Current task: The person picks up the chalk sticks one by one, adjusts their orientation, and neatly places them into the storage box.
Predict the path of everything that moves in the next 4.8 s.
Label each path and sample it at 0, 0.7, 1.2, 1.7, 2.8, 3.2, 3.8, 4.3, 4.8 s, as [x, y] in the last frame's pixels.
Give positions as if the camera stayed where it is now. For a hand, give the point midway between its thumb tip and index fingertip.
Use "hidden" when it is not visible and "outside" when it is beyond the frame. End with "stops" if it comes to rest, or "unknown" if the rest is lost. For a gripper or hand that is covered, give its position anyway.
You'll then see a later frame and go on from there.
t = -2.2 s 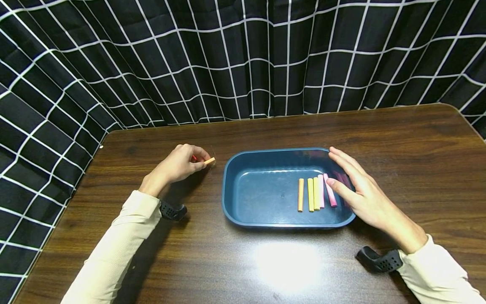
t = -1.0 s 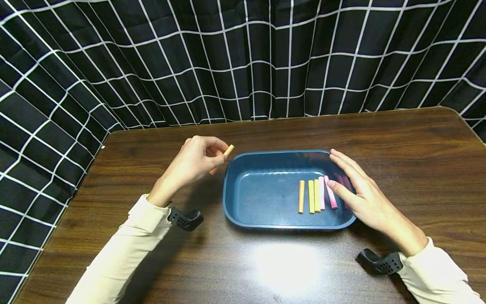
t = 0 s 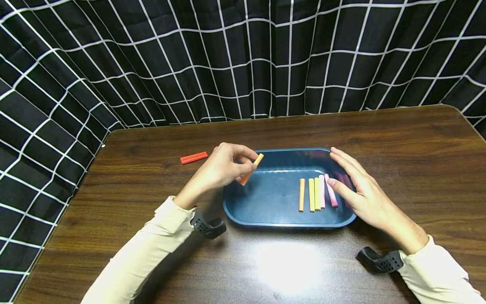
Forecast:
orange chalk stick: [252, 169] [270, 178] [281, 185] [289, 188] [297, 194] stops
left hand: [265, 163] [282, 170] [292, 176] [300, 178] [299, 180] [299, 179] [296, 171] [280, 165] [263, 158]

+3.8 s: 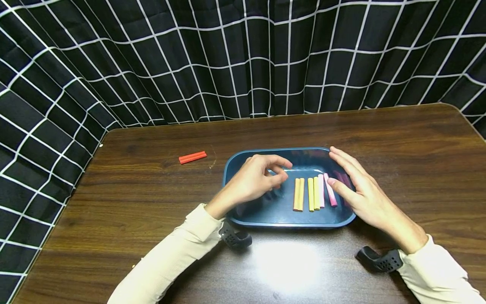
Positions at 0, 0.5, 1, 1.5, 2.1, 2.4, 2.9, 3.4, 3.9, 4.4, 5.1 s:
red chalk stick: [193, 159] [193, 159] [193, 159] [193, 159] [193, 159] [193, 159] [193, 159] [195, 159] [196, 162] [197, 167] [205, 158]
left hand: [295, 171] [279, 164] [262, 158] [244, 153] [227, 150] [220, 149] [214, 155] [213, 158] [214, 162] [216, 164] [221, 156]

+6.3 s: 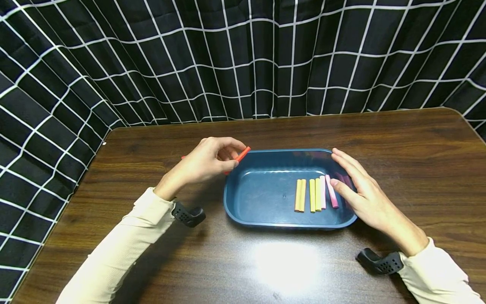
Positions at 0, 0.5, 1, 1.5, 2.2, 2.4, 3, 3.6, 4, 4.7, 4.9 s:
red chalk stick: [238, 160] [255, 167] [266, 172] [277, 178] [286, 184] [288, 187] [290, 191] stops
left hand: [252, 157] [268, 162] [278, 166] [288, 171] [296, 176] [296, 179] [298, 180] [299, 181] [299, 176] [288, 164] [281, 159]

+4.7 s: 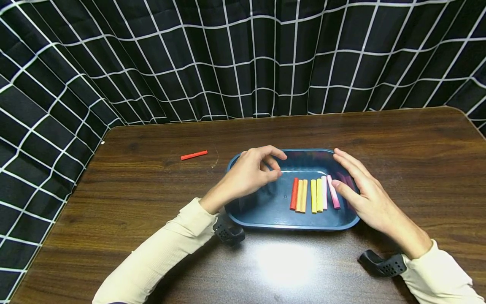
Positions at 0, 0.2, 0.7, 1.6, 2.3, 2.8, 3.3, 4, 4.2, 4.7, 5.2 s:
red chalk stick: [194, 155] [194, 155] [194, 155] hidden [196, 155] [196, 160] [203, 156] [221, 155] [227, 157] [250, 167] [265, 175]
left hand: [289, 165] [282, 160] [255, 148] [229, 144] [215, 155] [214, 159] [221, 154] [238, 152] [243, 154] [264, 163] [277, 168]

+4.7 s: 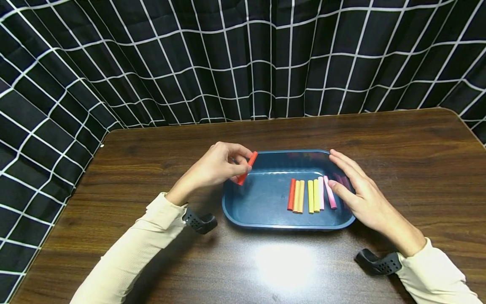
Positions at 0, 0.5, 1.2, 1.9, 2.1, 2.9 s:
red chalk stick: [248, 168] [262, 176] [281, 182] [280, 189] stops
left hand: [261, 164] [274, 169] [291, 174] [291, 180] stops

